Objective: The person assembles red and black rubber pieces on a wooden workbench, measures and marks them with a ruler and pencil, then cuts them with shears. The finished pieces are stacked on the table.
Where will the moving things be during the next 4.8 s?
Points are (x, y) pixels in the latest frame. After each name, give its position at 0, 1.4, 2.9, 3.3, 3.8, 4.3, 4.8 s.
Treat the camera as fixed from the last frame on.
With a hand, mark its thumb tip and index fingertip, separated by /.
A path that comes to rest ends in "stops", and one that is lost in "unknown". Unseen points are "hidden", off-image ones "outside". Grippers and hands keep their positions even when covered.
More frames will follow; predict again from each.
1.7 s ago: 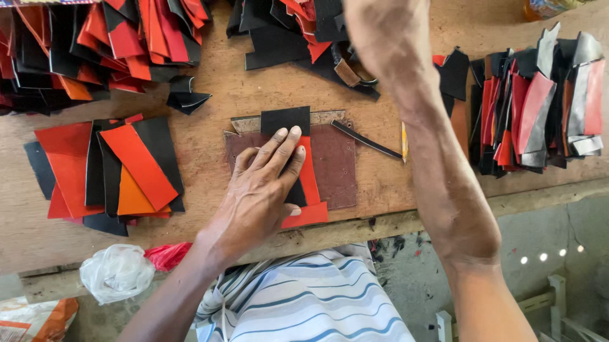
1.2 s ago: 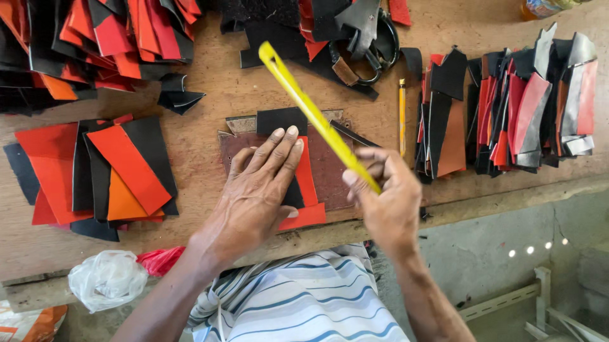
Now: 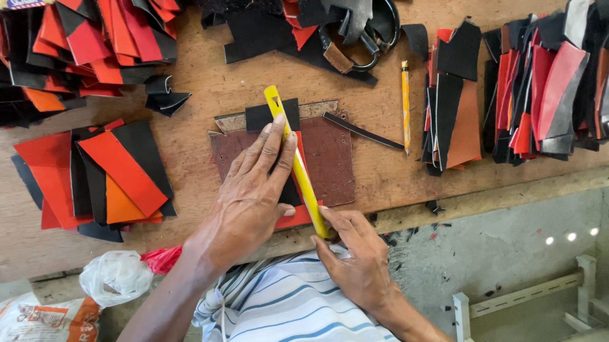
yellow pencil: (405, 107) (405, 107) (405, 107) (405, 107) (405, 107) (405, 107) (393, 103)
left hand: (290, 214)/(292, 132) (291, 214)/(290, 131) (292, 215)/(289, 130) (297, 214)/(288, 130) (303, 208)/(288, 130) stops
right hand: (317, 239)/(323, 206) (310, 239)/(319, 209) (311, 234)/(317, 213) (311, 235)/(317, 213) (311, 236)/(317, 214) (321, 235)/(326, 210) (395, 114)/(410, 90)

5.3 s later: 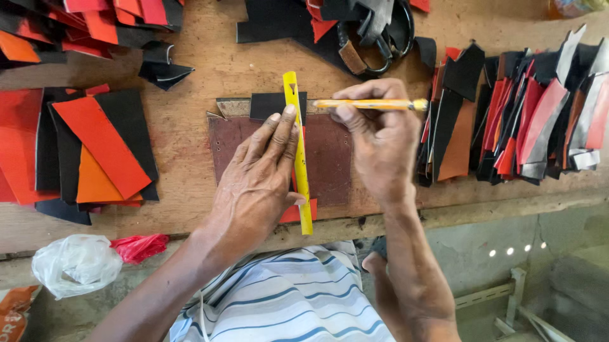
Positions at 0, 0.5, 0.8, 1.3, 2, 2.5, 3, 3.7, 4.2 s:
yellow pencil: (371, 105) (348, 85) (351, 95) (353, 107) (354, 132) (362, 196) (354, 203) (356, 209) (325, 209)
right hand: (342, 103)/(355, 94) (322, 90)/(335, 83) (323, 95)/(335, 88) (329, 114)/(342, 107) (328, 129)/(341, 122) (337, 201)/(349, 190) (329, 208)/(342, 200) (329, 212)/(342, 203) (292, 236)/(324, 206)

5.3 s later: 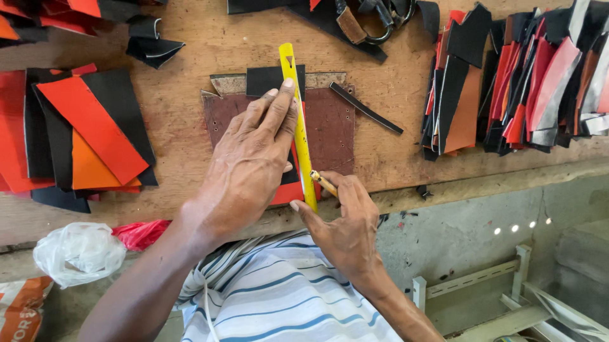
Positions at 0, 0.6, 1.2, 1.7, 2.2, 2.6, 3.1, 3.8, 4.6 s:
yellow metal ruler: (300, 130) (300, 132) (303, 130) (387, 80) (222, 67) (242, 69) (236, 68) (203, 64) (171, 64)
yellow pencil: (327, 185) (345, 171) (401, 99) stops
left hand: (287, 160)/(297, 97) (293, 183)/(296, 100) (291, 183)/(295, 96) (296, 187)/(292, 99) (291, 182)/(292, 103) (298, 186)/(290, 105) (291, 183)/(287, 121) (230, 219)/(215, 216) (182, 127)/(169, 108)
right hand: (295, 204)/(321, 175) (319, 189)/(338, 160) (311, 205)/(333, 182) (401, 182)/(401, 163) (298, 148)/(288, 129) (297, 181)/(288, 93) (307, 182)/(279, 88) (295, 179)/(273, 86) (291, 182)/(272, 88)

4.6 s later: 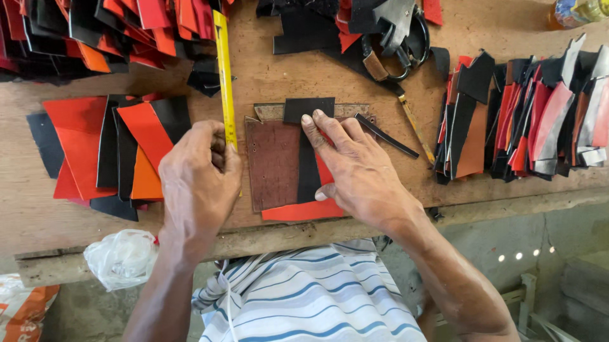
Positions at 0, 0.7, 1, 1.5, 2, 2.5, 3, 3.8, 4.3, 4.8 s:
yellow metal ruler: (227, 95) (290, 133) (291, 131) (291, 147) (297, 150) (295, 150) (293, 155) (283, 160) (291, 157) (293, 155)
left hand: (232, 148)/(224, 132) (302, 168)/(285, 137) (298, 137)/(278, 94) (291, 124)/(288, 64) (287, 192)/(297, 123) (288, 204)/(300, 132) (300, 175)/(308, 111) (266, 200)/(293, 126) (285, 201)/(293, 118) (289, 203)/(295, 116)

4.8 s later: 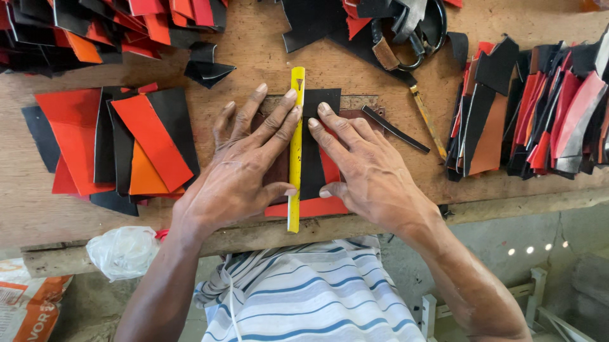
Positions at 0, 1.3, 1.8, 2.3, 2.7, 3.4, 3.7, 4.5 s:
yellow pencil: (428, 122) (428, 122) (426, 119) (398, 94) (359, 85) (355, 103) (348, 189) (338, 198)
right hand: (326, 197)/(315, 122) (325, 197)/(316, 122) (432, 133)/(443, 114) (369, 93)/(387, 85) (333, 87)/(349, 79) (331, 107)/(345, 101) (328, 196)/(333, 186) (317, 211)/(321, 200)

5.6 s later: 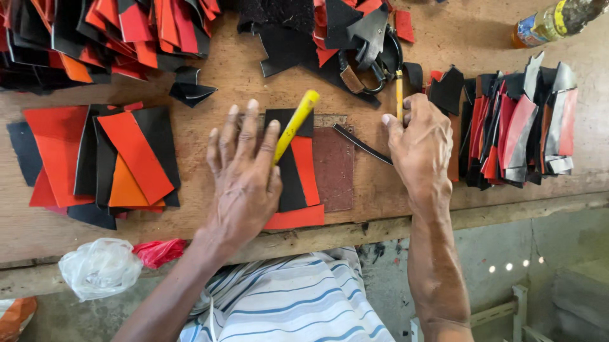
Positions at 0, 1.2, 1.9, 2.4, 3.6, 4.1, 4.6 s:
yellow metal ruler: (284, 143) (248, 119) stops
yellow pencil: (400, 103) (433, 104) stops
large shears with wrapped handles: (369, 61) (382, 99) (462, 136) (404, 156) (425, 192) (411, 213) (384, 225)
narrow red rubber strip: (288, 219) (299, 217) (285, 218) (307, 211) (302, 216) (304, 215) (296, 222)
left hand: (271, 169)/(270, 121) (303, 232)/(303, 203) (297, 239)/(310, 210) (329, 221)/(326, 187) (312, 218)/(303, 198) (308, 230)/(308, 209) (304, 230)/(315, 213)
right hand: (388, 117)/(407, 107) (408, 122)/(379, 125) (418, 182)/(420, 170) (382, 184)/(385, 184) (394, 215)/(398, 214) (381, 237)/(382, 230) (360, 248)/(364, 240)

